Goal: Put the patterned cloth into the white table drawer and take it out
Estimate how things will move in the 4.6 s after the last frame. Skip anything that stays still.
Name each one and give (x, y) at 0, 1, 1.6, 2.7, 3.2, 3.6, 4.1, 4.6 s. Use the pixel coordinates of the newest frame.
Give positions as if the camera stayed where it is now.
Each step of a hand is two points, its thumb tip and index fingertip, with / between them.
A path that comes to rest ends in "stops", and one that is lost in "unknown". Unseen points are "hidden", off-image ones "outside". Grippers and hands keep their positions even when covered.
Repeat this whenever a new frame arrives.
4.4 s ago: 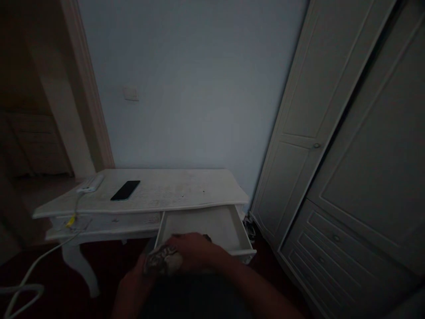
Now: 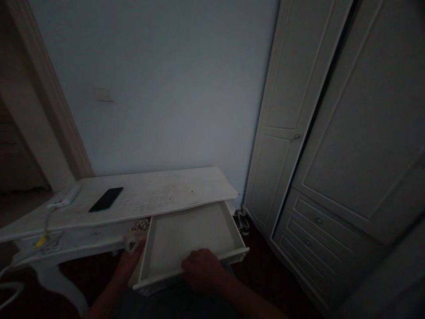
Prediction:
patterned cloth: (135, 236) (129, 257) (172, 229) (203, 240) (188, 246) (198, 245) (197, 251) (200, 245)
left hand: (145, 236)/(142, 238) (137, 250)/(134, 255) (167, 228)/(172, 220) (194, 255)/(200, 231) (177, 254)/(183, 240) (195, 256)/(195, 245) (187, 261)/(199, 243) (194, 263)/(198, 228)
right hand: (181, 281)/(188, 271) (182, 280)/(188, 271) (182, 280)/(187, 270) (210, 269)/(212, 260) (211, 269)/(213, 260) (209, 271)/(213, 257) (209, 271)/(210, 257) (208, 273)/(200, 243)

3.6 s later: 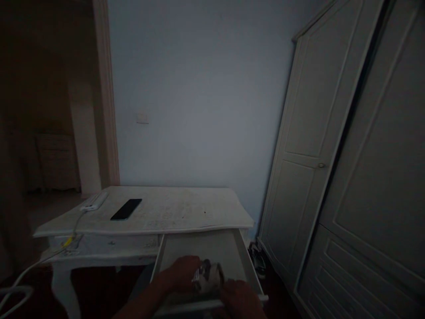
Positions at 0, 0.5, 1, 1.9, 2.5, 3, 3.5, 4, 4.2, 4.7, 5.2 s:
patterned cloth: (207, 277) (206, 286) (209, 278) (204, 270) (203, 280) (200, 262) (198, 260) (196, 274) (196, 271) (193, 252) (194, 274)
left hand: (202, 292)/(203, 277) (194, 296)/(209, 275) (201, 301)/(207, 256) (196, 298)/(204, 278) (189, 309)/(202, 293) unknown
right hand: (217, 318)/(222, 299) (217, 317)/(219, 297) outside/(209, 276) (215, 317)/(217, 295) (214, 318)/(218, 297) (204, 257)/(215, 233) (210, 239)/(222, 223) (211, 237)/(200, 236) (211, 235)/(201, 240) (207, 236)/(206, 229) (210, 243)/(189, 242)

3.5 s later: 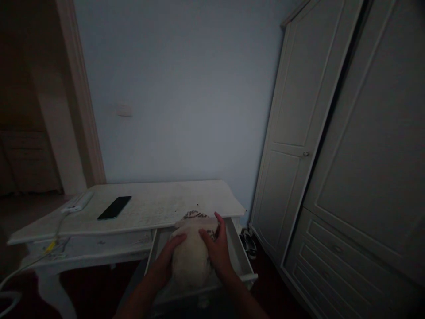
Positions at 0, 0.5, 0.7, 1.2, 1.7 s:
patterned cloth: (192, 251) (190, 264) (190, 261) (187, 244) (188, 264)
right hand: (203, 230)/(214, 214) (204, 228)/(193, 228) (204, 227)/(194, 231) (200, 227)/(199, 221) (203, 234)/(182, 235)

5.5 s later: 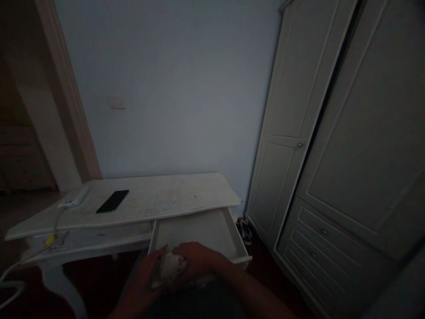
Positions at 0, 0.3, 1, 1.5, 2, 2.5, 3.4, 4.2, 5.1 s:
patterned cloth: (169, 269) (178, 267) (161, 273) (227, 251) (200, 240) (223, 231) (231, 228) (181, 248) (186, 243)
right hand: (178, 290)/(173, 263) (188, 286)/(183, 264) (165, 292)/(159, 267) (231, 266)/(227, 252) (205, 254)/(198, 235) (226, 244)/(223, 229) (232, 240)/(229, 226) (184, 262)/(183, 241) (187, 260)/(185, 239)

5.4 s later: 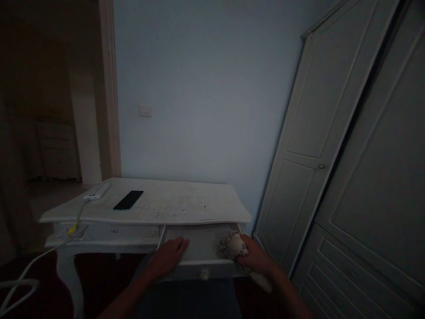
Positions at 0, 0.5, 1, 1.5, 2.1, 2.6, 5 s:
patterned cloth: (233, 248) (216, 251) (216, 250) (214, 250) (210, 251) (188, 253) (170, 280)
left hand: (187, 242)/(185, 252) (189, 241)/(182, 254) (188, 240)/(182, 256) (189, 239)/(181, 257) (186, 235)/(180, 255) (182, 233)/(184, 239) (184, 236)/(186, 245)
right hand: (238, 261)/(230, 242) (221, 266)/(216, 244) (222, 265)/(217, 244) (218, 268)/(214, 245) (214, 265)/(207, 249) (185, 269)/(183, 250) (171, 287)/(167, 281)

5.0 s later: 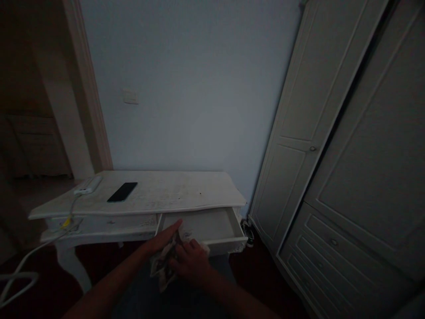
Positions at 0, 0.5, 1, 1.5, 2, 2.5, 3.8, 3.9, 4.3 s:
patterned cloth: (170, 261) (160, 273) (227, 254) (230, 245) (215, 248) hidden hidden (219, 231) (221, 231)
left hand: (181, 222)/(183, 230) (182, 220)/(185, 244) (187, 242)/(184, 243) (187, 250)/(183, 250) (188, 249)/(184, 250) (190, 247)/(185, 248) (162, 251)/(160, 231) (164, 251)/(170, 232) (186, 255)/(186, 246)
right hand: (171, 266)/(167, 261) (159, 280)/(159, 277) (229, 258)/(225, 251) (234, 253)/(231, 237) (220, 254)/(218, 240) unknown

